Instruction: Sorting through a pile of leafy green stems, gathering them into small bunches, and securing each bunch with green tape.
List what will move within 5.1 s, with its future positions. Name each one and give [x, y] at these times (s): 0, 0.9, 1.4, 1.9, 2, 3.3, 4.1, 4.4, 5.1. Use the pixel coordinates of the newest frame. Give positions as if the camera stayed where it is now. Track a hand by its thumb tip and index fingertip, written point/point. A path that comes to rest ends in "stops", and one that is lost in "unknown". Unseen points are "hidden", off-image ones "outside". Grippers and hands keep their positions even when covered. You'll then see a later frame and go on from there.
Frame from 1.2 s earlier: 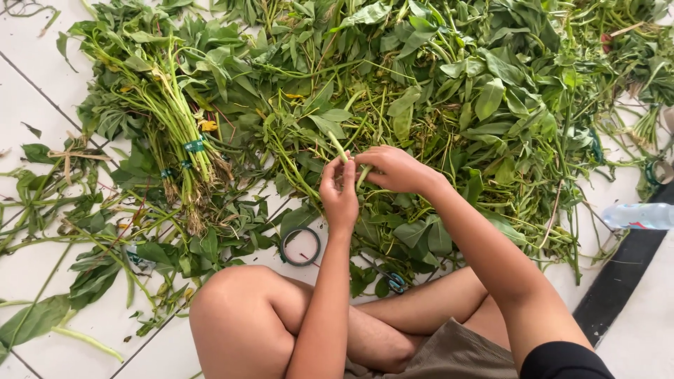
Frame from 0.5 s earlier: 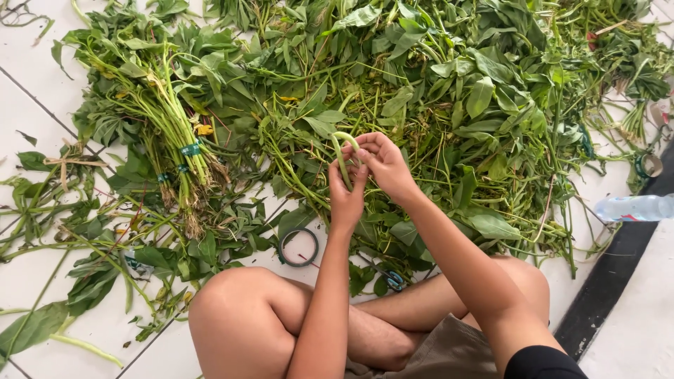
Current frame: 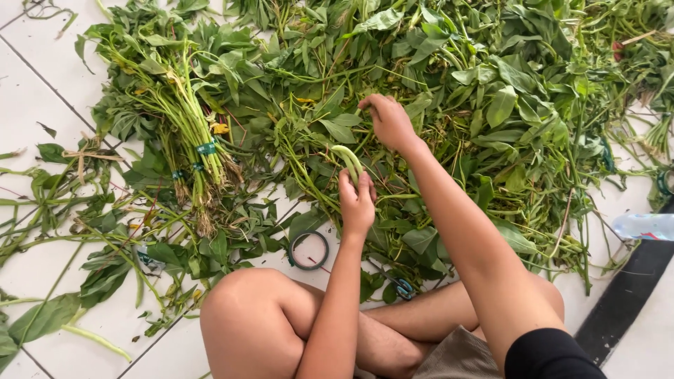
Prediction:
small bunch of green stems: [353, 168] [342, 168] [348, 164] [348, 169] [349, 168] [355, 169] [384, 187] [388, 186] [388, 191]
left hand: [362, 173]/[365, 172] [362, 165]/[354, 163] [356, 169]/[364, 173] [356, 171]/[364, 174] [356, 171]/[364, 174] [363, 173]/[370, 177] [397, 188]/[392, 192] [397, 193]/[395, 202] [401, 194]/[409, 203]
right hand: [374, 112]/[361, 108] [365, 180]/[355, 168] [396, 128]/[396, 111] [420, 147]/[421, 144] [428, 149]/[429, 150] [450, 152]/[454, 155] [382, 230]/[382, 223] [382, 229]/[385, 226] [388, 220]/[384, 227]

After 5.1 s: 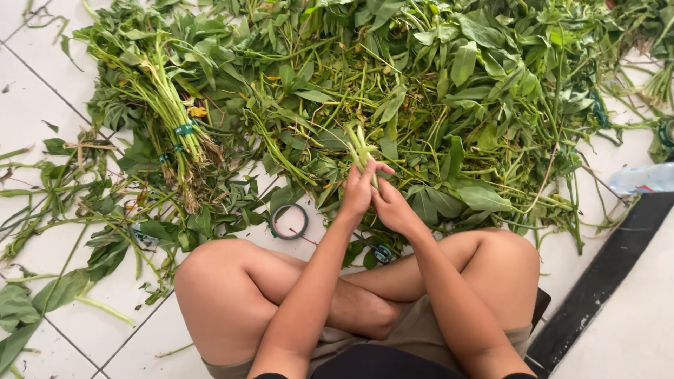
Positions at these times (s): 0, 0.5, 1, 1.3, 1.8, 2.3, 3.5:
small bunch of green stems: [364, 160] [351, 172] [350, 188] [358, 173] [357, 153] [343, 143] [362, 167]
roll of green tape: [289, 221] [289, 221] [289, 221] [289, 221] [289, 221] [289, 221] [391, 177]
left hand: [373, 160]/[382, 168] [346, 145]/[352, 158] [323, 146]/[339, 184] [345, 146]/[360, 163] [373, 158]/[377, 168] [350, 154]/[353, 144] [376, 173]/[379, 184]
right hand: [370, 189]/[367, 197] [361, 195]/[365, 204] [356, 200]/[354, 211] [360, 192]/[357, 198] [364, 192]/[363, 169] [324, 229]/[322, 215] [391, 203]/[392, 187]

